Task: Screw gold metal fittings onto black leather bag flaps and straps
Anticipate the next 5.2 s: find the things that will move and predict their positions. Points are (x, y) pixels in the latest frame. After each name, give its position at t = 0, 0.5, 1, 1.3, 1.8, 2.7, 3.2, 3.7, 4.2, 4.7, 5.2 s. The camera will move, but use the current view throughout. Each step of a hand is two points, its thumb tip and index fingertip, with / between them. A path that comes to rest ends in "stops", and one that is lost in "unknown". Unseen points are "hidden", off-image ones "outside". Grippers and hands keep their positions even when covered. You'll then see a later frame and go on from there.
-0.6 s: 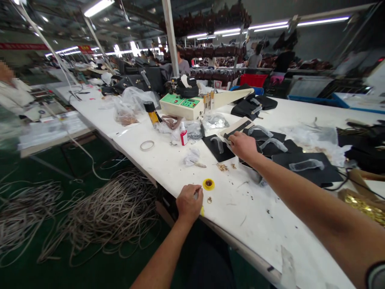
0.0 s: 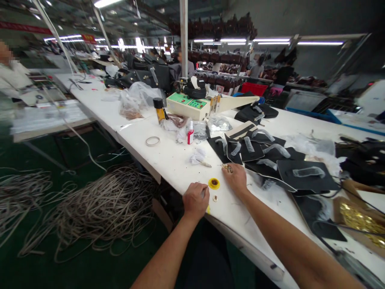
small white-handled screwdriver: (206, 165) (206, 165) (203, 163) (207, 166) (217, 168) (254, 180) (249, 184) (226, 179) (225, 181) stops
bunch of gold metal fittings: (227, 169) (235, 184) (239, 191) (242, 195) stops
gold metal fitting: hidden hidden hidden hidden hidden (241, 195) (232, 203) (206, 183) (209, 183) (209, 185) (211, 187)
left hand: (206, 189)/(208, 189) (207, 188)/(209, 189) (206, 188)/(208, 190) (204, 174)/(202, 161) (202, 167)/(203, 163) (246, 198)/(242, 195) (234, 207)/(233, 201) (209, 184)/(206, 181) (209, 185)/(210, 181) (210, 187)/(206, 178) (212, 189)/(208, 179)
right hand: (225, 167)/(228, 165) (233, 184)/(233, 187) (207, 165)/(206, 163) (213, 168)/(211, 167) (223, 168)/(221, 171) (260, 184)/(252, 177) (253, 185)/(245, 181) (225, 180)/(222, 178) (223, 181)/(221, 180) (223, 183)/(222, 183) (222, 184)/(221, 185)

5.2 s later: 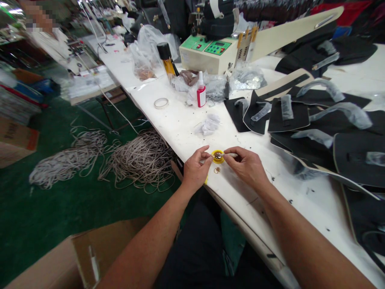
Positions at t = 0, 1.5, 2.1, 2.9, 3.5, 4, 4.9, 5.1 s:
small white-handled screwdriver: (229, 155) (233, 152) (287, 132) (277, 135) (238, 153) (233, 154) (236, 152) (238, 150)
gold metal fitting: (212, 157) (213, 157) (216, 168) stops
gold metal fitting: hidden hidden hidden (263, 176) (216, 166) (212, 159) (210, 154) (212, 153)
left hand: (212, 159)/(209, 147) (213, 158)/(209, 147) (217, 170)/(217, 161) (255, 175)/(254, 169) (217, 167)/(211, 160) (211, 162)/(212, 156) (212, 156)/(210, 148) (213, 156)/(211, 150)
right hand: (224, 155)/(223, 156) (228, 149)/(228, 152) (284, 125)/(278, 129) (281, 130)/(270, 134) (234, 151)/(232, 152) (229, 155)/(229, 154) (231, 151)/(231, 151) (234, 148)/(233, 147)

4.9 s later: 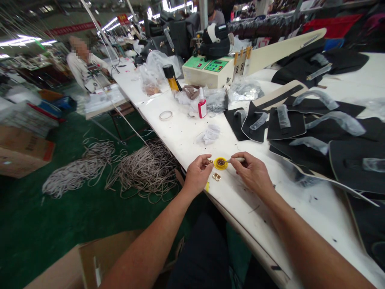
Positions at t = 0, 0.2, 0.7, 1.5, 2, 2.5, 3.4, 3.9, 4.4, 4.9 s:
small white-handled screwdriver: (236, 160) (237, 158) (237, 158) (234, 160) (233, 160) (234, 160) (290, 138) (259, 146) (236, 164) (233, 165)
gold metal fitting: hidden hidden hidden hidden hidden hidden (257, 181) (254, 179) (219, 173) (217, 171)
left hand: (214, 164)/(212, 157) (214, 164)/(212, 159) (216, 164)/(215, 163) (217, 165)/(216, 163) (217, 165)/(217, 162) (216, 165)/(217, 163) (255, 189)/(262, 184) (254, 184)/(256, 181) (218, 175)/(220, 174) (219, 175)/(220, 173)
right hand: (231, 159)/(231, 159) (232, 156)/(233, 156) (232, 156)/(232, 156) (230, 158)/(229, 158) (229, 159)/(228, 159) (232, 157)/(231, 160) (288, 133)/(279, 136) (259, 144)/(255, 145) (233, 164)/(232, 163) (231, 166)/(229, 164)

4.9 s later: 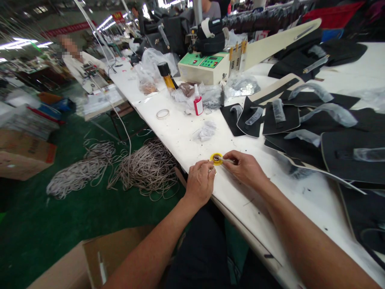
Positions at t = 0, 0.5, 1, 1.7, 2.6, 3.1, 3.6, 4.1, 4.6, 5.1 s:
small white-handled screwdriver: (227, 161) (233, 158) (234, 152) (232, 158) (228, 160) (241, 148) (255, 141) (251, 141) (230, 159) (229, 159)
gold metal fitting: (212, 167) (213, 166) (217, 166) (216, 169) (218, 172) (214, 172) (215, 175) stops
gold metal fitting: hidden hidden hidden hidden hidden hidden hidden (252, 175) (218, 172) (217, 170)
left hand: (214, 170)/(215, 168) (214, 170)/(215, 167) (217, 166)/(216, 162) (220, 171)/(215, 166) (220, 174)/(221, 169) (213, 175)/(214, 174) (227, 181)/(226, 181) (255, 181)/(256, 179) (219, 174)/(220, 175) (219, 173)/(220, 174)
right hand: (225, 162)/(224, 160) (229, 159)/(228, 158) (234, 151)/(234, 150) (226, 159)/(227, 158) (222, 161)/(224, 162) (236, 148)/(236, 147) (252, 139)/(250, 139) (250, 140)/(247, 140) (229, 161)/(227, 158) (225, 159)/(224, 158)

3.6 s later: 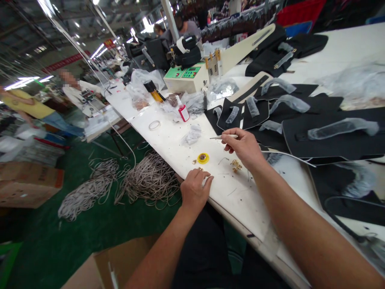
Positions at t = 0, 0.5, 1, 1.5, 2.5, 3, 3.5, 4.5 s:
small white-handled screwdriver: (225, 137) (223, 138) (213, 157) (212, 156) (217, 152) (210, 152) (209, 154) (204, 155)
gold metal fitting: hidden (233, 167) (201, 169) (200, 168) (199, 172) (189, 165) stops
left hand: (211, 176)/(210, 176) (236, 172)/(237, 171) (204, 171)/(205, 171) (204, 170)/(205, 171) (204, 170)/(203, 167) (193, 166)/(194, 164) (193, 166)/(195, 164) (191, 166)/(192, 165)
right hand: (221, 136)/(222, 136) (220, 137)/(221, 137) (212, 158)/(210, 156) (208, 157)/(208, 156) (210, 152)/(213, 152) (203, 152)/(207, 155) (203, 154)/(205, 157) (202, 148)/(206, 156)

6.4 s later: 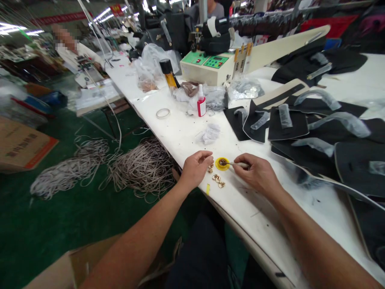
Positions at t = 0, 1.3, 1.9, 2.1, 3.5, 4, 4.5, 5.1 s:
small white-handled screwdriver: (239, 165) (246, 162) (246, 161) (246, 159) (260, 154) (258, 155) (256, 157) (251, 163)
gold metal fitting: (211, 161) (234, 169) hidden hidden (233, 169) (233, 176) (230, 175) (230, 174)
left hand: (213, 158)/(213, 154) (235, 174)/(239, 169) (234, 177)/(237, 173) (234, 176)/(237, 172) (239, 172)/(230, 165) (245, 180)/(233, 174) (240, 177)/(231, 173) (237, 177)/(231, 176)
right hand: (236, 167)/(235, 165) (241, 163)/(240, 163) (241, 161)/(239, 162) (242, 159)/(240, 159) (258, 151)/(253, 153) unknown

